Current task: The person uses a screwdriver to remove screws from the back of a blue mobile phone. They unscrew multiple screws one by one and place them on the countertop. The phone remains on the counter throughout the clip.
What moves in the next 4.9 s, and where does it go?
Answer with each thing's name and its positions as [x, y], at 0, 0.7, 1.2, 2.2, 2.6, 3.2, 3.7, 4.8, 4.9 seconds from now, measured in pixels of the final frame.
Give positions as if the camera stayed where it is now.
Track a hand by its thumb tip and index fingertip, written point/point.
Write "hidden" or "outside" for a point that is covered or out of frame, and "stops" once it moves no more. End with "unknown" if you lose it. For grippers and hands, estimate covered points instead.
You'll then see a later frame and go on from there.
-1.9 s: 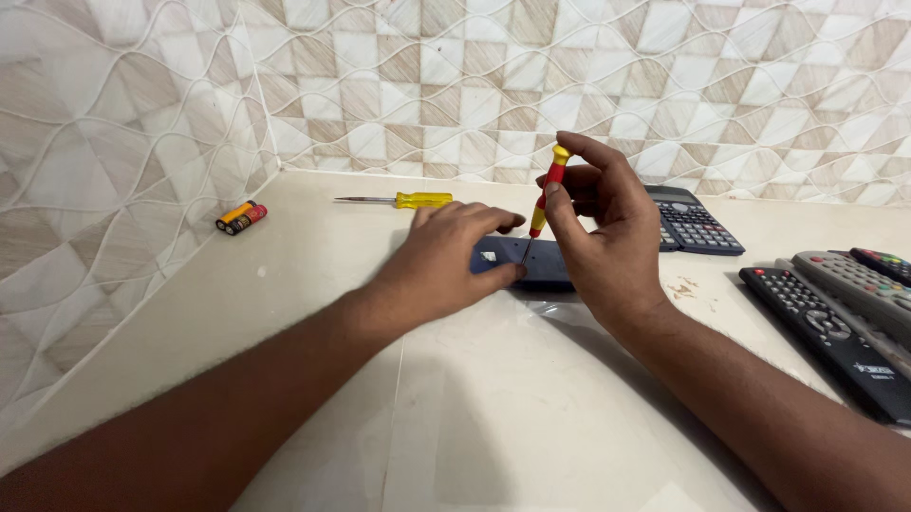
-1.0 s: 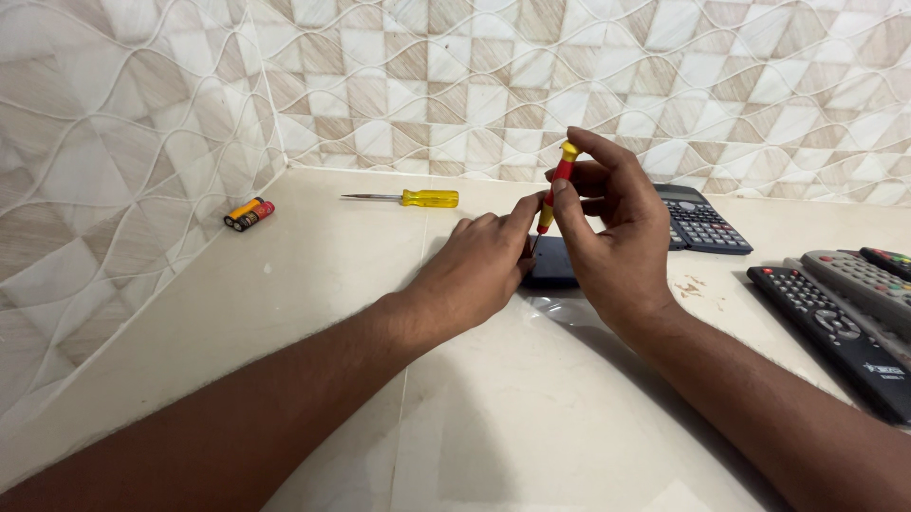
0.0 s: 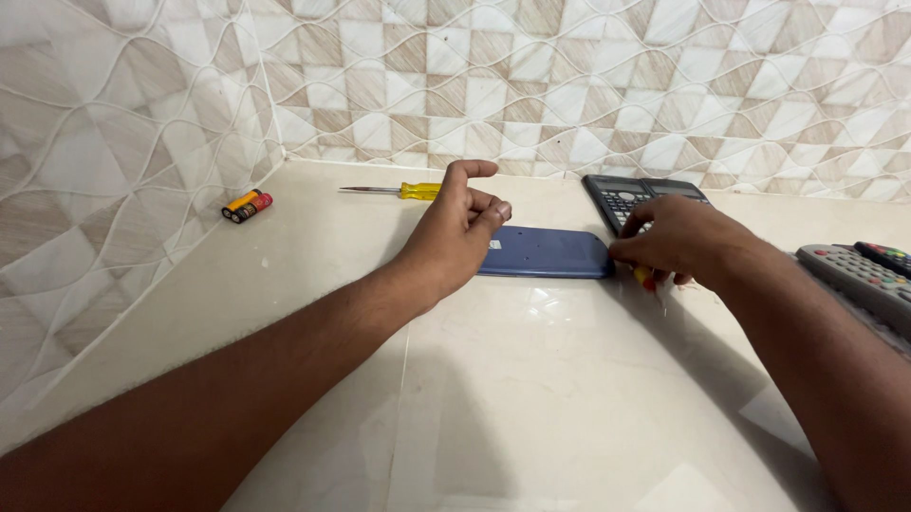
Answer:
red and yellow screwdriver: [646, 279] [624, 287] stops
tiny black screw: [505, 212] [501, 211] [502, 225] [423, 256] [391, 269] [387, 263] [385, 258] hidden hidden
left hand: [504, 211]/[493, 177] [500, 210]/[463, 159] [500, 213]/[464, 157] [431, 178]/[416, 182] [362, 183]/[345, 204] [364, 187]/[345, 210] [364, 187]/[347, 207] [484, 290]/[473, 210] [478, 289]/[469, 210]
right hand: [612, 253]/[624, 248] [542, 227]/[543, 216] [512, 236]/[515, 227] [487, 251]/[491, 251] [396, 271]/[402, 268] [393, 269]/[401, 263] [435, 245]/[418, 230] [617, 248]/[646, 267] [606, 263]/[643, 271]

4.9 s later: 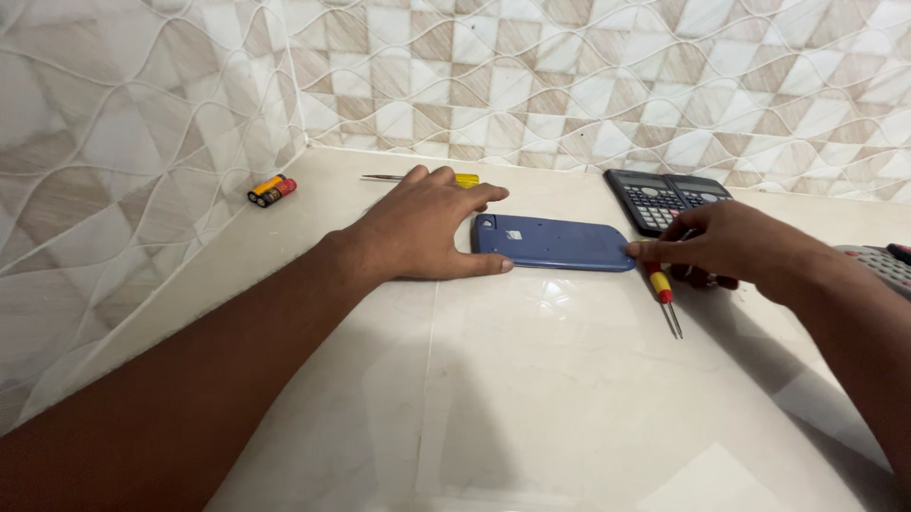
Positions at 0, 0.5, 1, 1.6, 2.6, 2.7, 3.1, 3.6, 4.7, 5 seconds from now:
red and yellow screwdriver: [659, 280] [679, 275] [658, 187] [607, 180] [578, 173] stops
blue phone-like device: [551, 243] [551, 243] [559, 247] [563, 258] [567, 255] [568, 255] [568, 255] [575, 255] stops
left hand: [503, 277]/[496, 199] [504, 274]/[499, 191] [508, 290]/[509, 187] [528, 280]/[516, 212] [526, 287]/[507, 237] [527, 287]/[508, 236] [527, 287]/[508, 236] [560, 282]/[529, 236] [568, 292]/[538, 236] [570, 289]/[536, 236]
right hand: [633, 256]/[670, 266] [654, 236]/[666, 243] [687, 159]/[688, 158] [632, 164]/[649, 129] [584, 157]/[594, 114] [584, 156]/[594, 116] [584, 157]/[596, 117] [568, 153]/[588, 122] [580, 150]/[589, 120] [578, 149]/[580, 117]

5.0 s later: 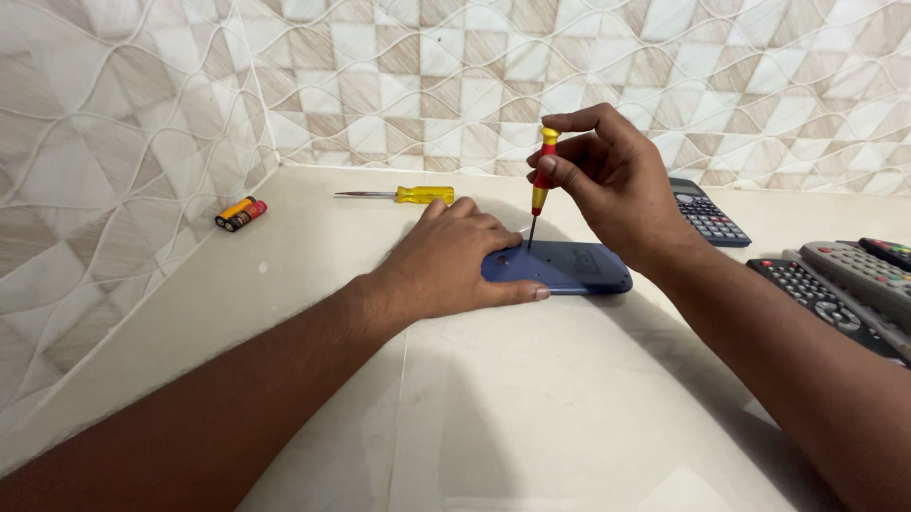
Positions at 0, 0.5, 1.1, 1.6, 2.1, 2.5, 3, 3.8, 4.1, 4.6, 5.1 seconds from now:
right hand: [546, 162]/[547, 130] [528, 164]/[548, 132] [551, 159]/[560, 121] [536, 157]/[552, 125] [554, 164]/[558, 123] stops

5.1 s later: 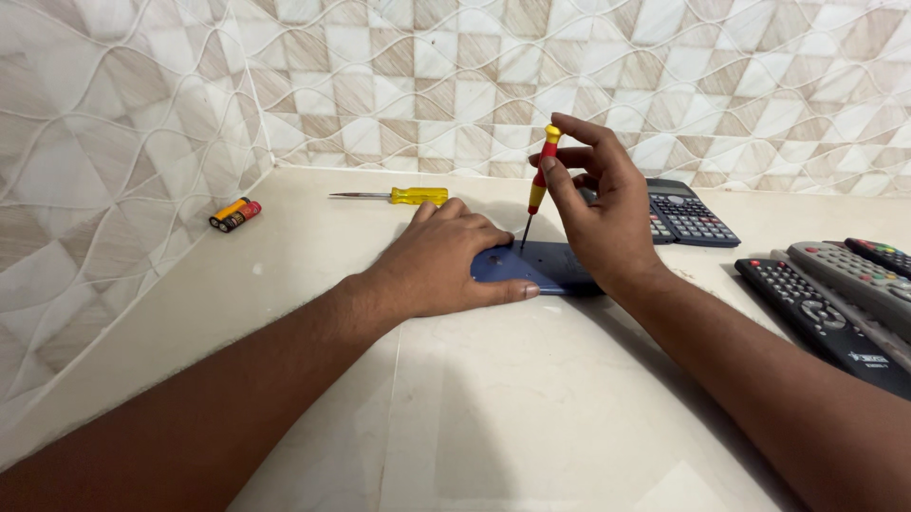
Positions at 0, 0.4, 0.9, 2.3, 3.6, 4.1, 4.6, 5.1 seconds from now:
right hand: [545, 165]/[554, 123] [534, 168]/[553, 126] [535, 168]/[550, 122] [539, 170]/[551, 118] [534, 173]/[552, 118] [535, 172]/[549, 119] [537, 172]/[550, 119] [529, 176]/[548, 123]

